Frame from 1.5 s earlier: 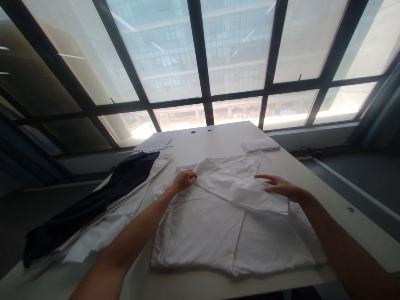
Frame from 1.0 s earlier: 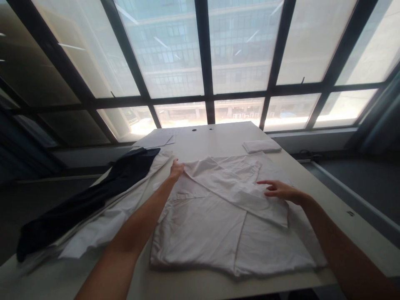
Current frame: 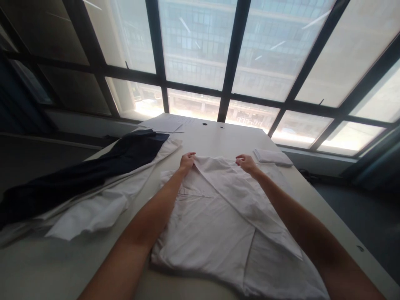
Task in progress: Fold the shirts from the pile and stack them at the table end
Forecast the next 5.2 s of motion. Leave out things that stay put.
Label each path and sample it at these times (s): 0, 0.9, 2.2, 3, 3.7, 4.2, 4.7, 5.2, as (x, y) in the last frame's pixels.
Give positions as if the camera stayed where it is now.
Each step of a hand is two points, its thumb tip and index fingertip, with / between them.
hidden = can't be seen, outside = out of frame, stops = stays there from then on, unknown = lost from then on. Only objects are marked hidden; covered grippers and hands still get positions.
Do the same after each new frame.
left hand: (195, 157)/(196, 154) (191, 160)/(193, 155) (205, 164)/(205, 158) (208, 166)/(209, 159) (211, 169)/(213, 162) (210, 171)/(214, 164) (203, 165)/(199, 158) (205, 166)/(206, 160)
right hand: (237, 161)/(236, 160) (221, 158)/(221, 155) (285, 221)/(288, 223) (285, 228)/(286, 217) (238, 207)/(239, 194) (208, 166)/(208, 160) (217, 161)/(223, 156) (207, 163)/(210, 158)

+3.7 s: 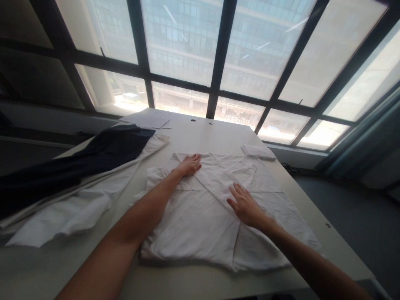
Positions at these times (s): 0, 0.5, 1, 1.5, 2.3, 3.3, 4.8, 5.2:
left hand: (200, 165)/(202, 159) (199, 167)/(203, 160) (192, 161)/(187, 155) (194, 163)/(195, 157) (187, 159)/(181, 151) (191, 160)/(190, 154) (210, 176)/(211, 165) (211, 173)/(210, 163)
right hand: (227, 200)/(227, 188) (197, 162)/(197, 156) (206, 157)/(212, 152) (196, 160)/(199, 155) (205, 158)/(210, 152) (241, 209)/(237, 194) (201, 170)/(200, 163) (200, 159)/(198, 157)

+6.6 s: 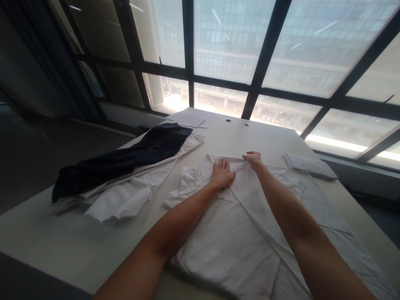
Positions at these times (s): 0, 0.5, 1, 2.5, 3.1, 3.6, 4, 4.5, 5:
left hand: (234, 171)/(227, 161) (234, 172)/(228, 162) (233, 171)/(228, 161) (244, 178)/(243, 168) (235, 171)/(234, 162) (249, 187)/(250, 176) (247, 184)/(247, 173) (230, 168)/(227, 160) (245, 167)/(243, 161)
right hand: (242, 156)/(246, 153) (243, 156)/(245, 152) (242, 164)/(246, 158) (287, 179)/(294, 176) unknown

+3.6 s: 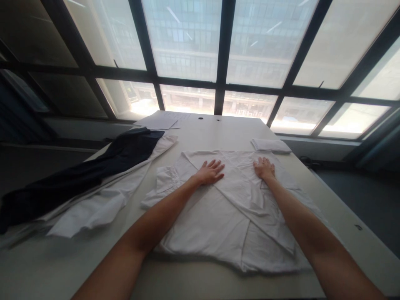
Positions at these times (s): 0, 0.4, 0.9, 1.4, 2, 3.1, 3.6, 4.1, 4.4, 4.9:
left hand: (223, 174)/(224, 165) (221, 172)/(221, 163) (206, 162)/(202, 155) (219, 158)/(217, 154) (217, 158)/(214, 153) (218, 159)/(216, 152) (218, 160)/(215, 152) (217, 159)/(214, 152) (216, 160)/(213, 152) (209, 157)/(205, 151)

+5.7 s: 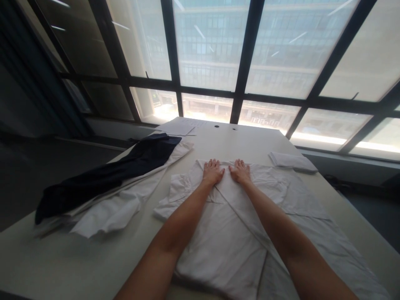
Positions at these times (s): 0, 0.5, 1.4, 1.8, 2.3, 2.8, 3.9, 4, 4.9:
left hand: (224, 169)/(219, 161) (218, 166)/(209, 159) (213, 168)/(206, 160) (212, 168)/(206, 160) (209, 181)/(204, 171) (209, 179)/(204, 170) (208, 179)/(204, 170) (207, 178)/(203, 169) (216, 170)/(214, 163)
right hand: (230, 166)/(237, 160) (231, 166)/(232, 158) (229, 168)/(232, 160) (216, 178)/(219, 170) (214, 182)/(218, 173) (279, 203)/(273, 195) (318, 255)/(314, 248) (317, 256)/(315, 246) (223, 179)/(221, 171)

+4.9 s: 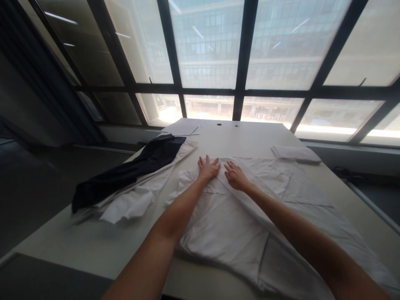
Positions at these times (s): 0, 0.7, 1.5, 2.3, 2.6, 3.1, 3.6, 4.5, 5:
left hand: (220, 165)/(218, 158) (215, 164)/(205, 157) (222, 167)/(220, 159) (198, 173)/(197, 165) (183, 184)/(179, 175) (180, 187)/(175, 186) (187, 186)/(187, 184) (204, 180)/(206, 172) (207, 182)/(206, 174)
right hand: (226, 172)/(224, 165) (227, 160)/(233, 155) (227, 172)/(229, 164) stops

